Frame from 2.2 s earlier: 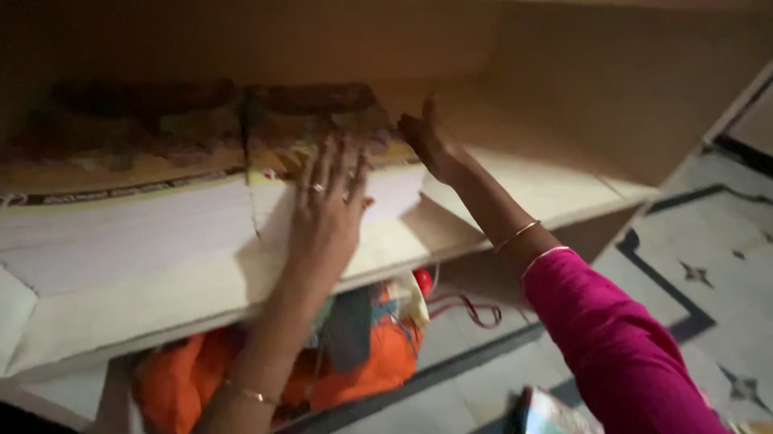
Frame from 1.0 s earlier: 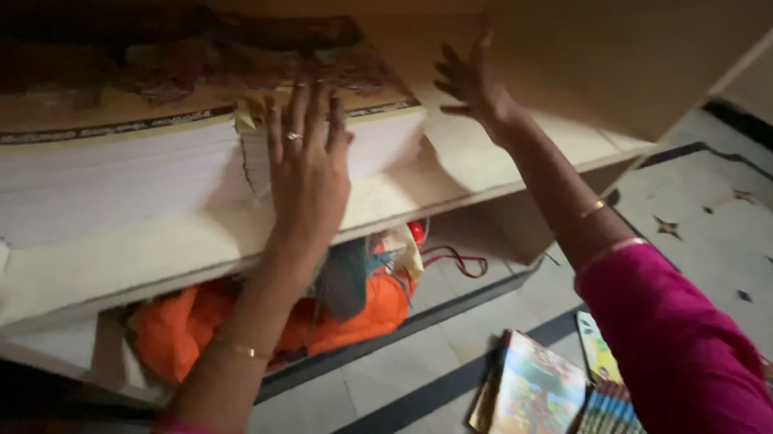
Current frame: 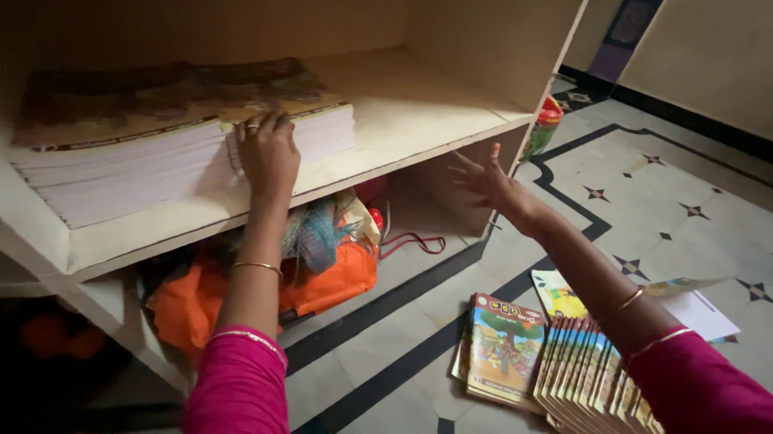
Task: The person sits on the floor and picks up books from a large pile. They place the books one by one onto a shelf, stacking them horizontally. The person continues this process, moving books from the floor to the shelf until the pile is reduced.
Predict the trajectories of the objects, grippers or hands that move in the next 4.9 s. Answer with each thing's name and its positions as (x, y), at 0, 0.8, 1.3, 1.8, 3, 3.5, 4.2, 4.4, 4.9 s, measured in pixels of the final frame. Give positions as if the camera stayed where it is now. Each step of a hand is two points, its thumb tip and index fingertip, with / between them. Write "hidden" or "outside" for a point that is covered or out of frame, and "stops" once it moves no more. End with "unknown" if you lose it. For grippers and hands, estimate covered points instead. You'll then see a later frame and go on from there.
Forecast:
textbook with tree illustration cover: (505, 351) (505, 351) (495, 327) (494, 311) (326, 53) (260, 72) (259, 79) stops
left hand: (289, 127)/(287, 117) (451, 277)/(455, 270) (464, 357)/(456, 357) (484, 321)/(478, 316) (232, 92)/(214, 70) (243, 121)/(241, 118) (246, 114)/(242, 121) (249, 118)/(244, 119) (248, 118)/(247, 129)
right hand: (495, 151)/(456, 155) (505, 330)/(498, 331) (483, 360)/(499, 358) (500, 347)/(510, 343) (400, 69)/(389, 67) (347, 65)/(343, 72) (347, 95)/(349, 81) (344, 102)/(342, 89) (349, 101)/(344, 91)

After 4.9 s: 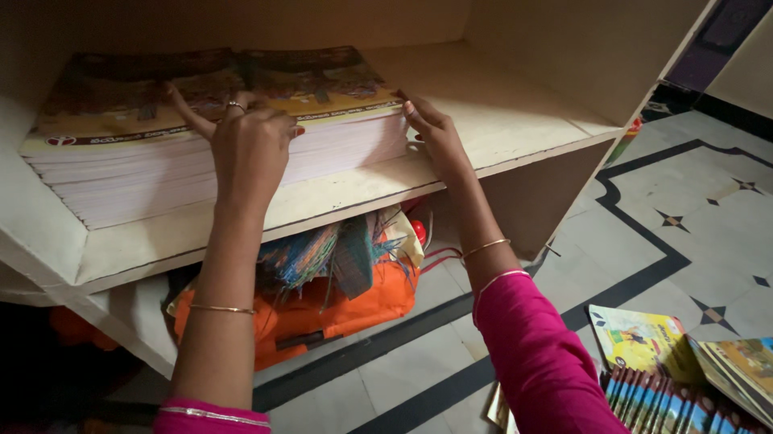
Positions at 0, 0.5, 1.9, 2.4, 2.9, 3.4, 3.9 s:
textbook with tree illustration cover: (316, 82) (312, 80) (309, 79) (310, 80) (284, 76) stops
textbook with tree illustration cover: (548, 376) (548, 376) (548, 376) (548, 376) (548, 376) (548, 376) (508, 363)
left hand: (295, 123)/(294, 134) (293, 120)/(294, 133) (285, 121)/(286, 131) (289, 121)/(287, 133) (310, 134)/(312, 129) (490, 302)/(505, 296) (494, 391)/(482, 385)
right hand: (407, 106)/(402, 94) (407, 104)/(403, 98) (408, 104)/(401, 100) (408, 105)/(402, 103) (458, 118)/(443, 105) (503, 370)/(521, 368) (516, 398)/(532, 395)

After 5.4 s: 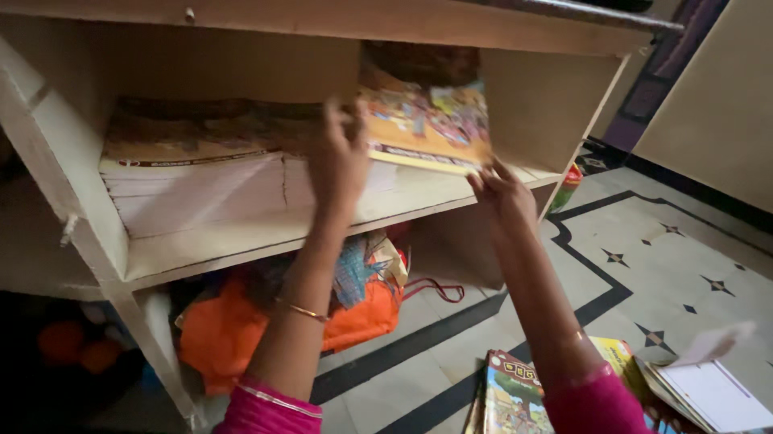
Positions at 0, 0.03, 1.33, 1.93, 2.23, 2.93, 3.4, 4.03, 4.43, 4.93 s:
textbook with tree illustration cover: (424, 106) (410, 101) (336, 119) (335, 121) (332, 121) (328, 123) (319, 120) stops
textbook with tree illustration cover: (517, 398) (517, 398) (517, 398) (517, 398) (517, 398) (517, 398) (517, 398) (517, 398) (578, 362) (583, 359)
left hand: (365, 113)/(343, 104) (352, 109)/(328, 97) (320, 153)/(317, 153) (316, 152)/(314, 157) (317, 150)/(312, 157) (312, 153)/(309, 161) (387, 199)/(406, 178) (495, 372)/(488, 359) (476, 417)/(463, 417) (473, 399)/(469, 393)
right hand: (486, 172)/(489, 160) (477, 164)/(479, 151) (431, 137)/(409, 138) (415, 142)/(403, 143) (416, 145)/(402, 146) (411, 146)/(401, 144) (461, 222)/(455, 208) (502, 427)/(514, 421) (494, 430)/(508, 427) (493, 422)/(499, 419)

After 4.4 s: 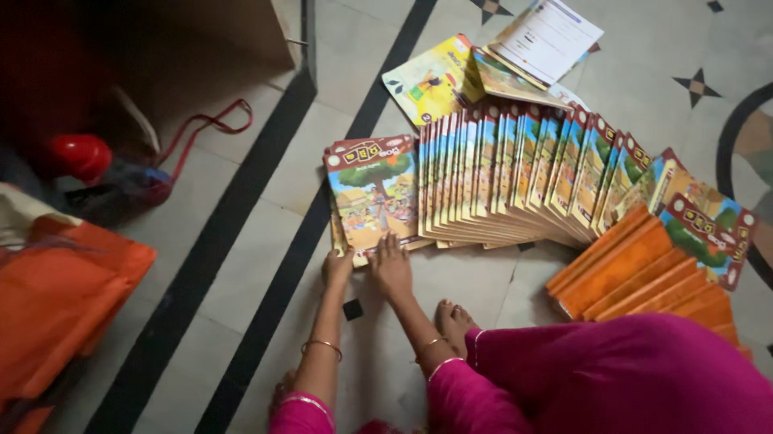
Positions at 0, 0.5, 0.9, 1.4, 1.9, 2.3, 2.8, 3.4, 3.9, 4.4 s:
textbook with tree illustration cover: (376, 197) (371, 204) (311, 156) outside hidden hidden hidden hidden hidden hidden
left hand: (354, 247)/(345, 252) (337, 242)/(332, 236) (256, 182)/(258, 169) outside unknown
right hand: (370, 255)/(384, 238) (363, 252)/(371, 240) (368, 212)/(358, 206) (86, 183)/(72, 123) unknown

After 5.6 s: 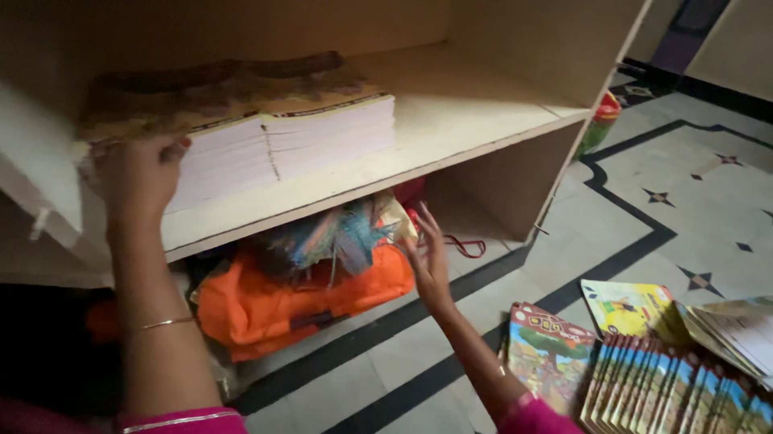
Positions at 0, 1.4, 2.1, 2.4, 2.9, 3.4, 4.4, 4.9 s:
textbook with tree illustration cover: (547, 358) (539, 346) (559, 270) (549, 168) (344, 69) (302, 61) (295, 84) (292, 79)
left hand: (187, 144)/(184, 144) (495, 370)/(485, 363) (509, 270)/(508, 267) (474, 184)/(478, 179) (302, 89)/(299, 103) (277, 85)/(263, 104) (283, 118)/(278, 120) (272, 111)/(269, 120)
right hand: (412, 244)/(418, 218) (518, 386)/(536, 382) (562, 341)/(551, 334) (593, 251)/(606, 230) (441, 86)/(445, 61) (401, 65)/(403, 48) (400, 104)/(406, 101) (397, 105)/(397, 90)

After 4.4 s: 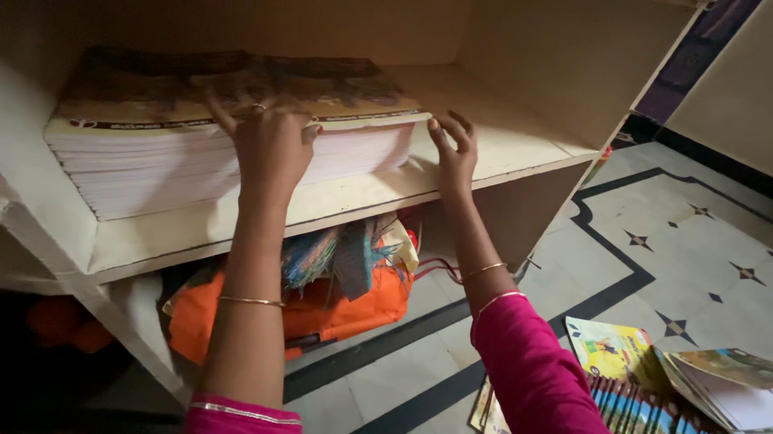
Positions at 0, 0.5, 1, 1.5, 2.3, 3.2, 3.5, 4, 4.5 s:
textbook with tree illustration cover: (338, 93) (337, 88) (329, 83) (326, 83) (322, 88) hidden hidden hidden hidden
textbook with tree illustration cover: (496, 416) (496, 416) (496, 416) (496, 416) (496, 416) (527, 378) (523, 375) (523, 377) (532, 338)
left hand: (318, 125)/(311, 127) (307, 117)/(302, 125) (304, 119)/(297, 124) (298, 113)/(296, 129) (295, 122)/(300, 128) (490, 404)/(479, 390) (492, 404)/(480, 396) (484, 387)/(471, 375) (505, 325)/(501, 311)
right hand: (431, 124)/(435, 122) (432, 127)/(431, 111) (430, 127)/(427, 109) (428, 127)/(425, 111) (450, 149)/(452, 126) (514, 419)/(534, 421) (500, 417)/(517, 413) (494, 415)/(504, 409) (514, 388)/(520, 388)

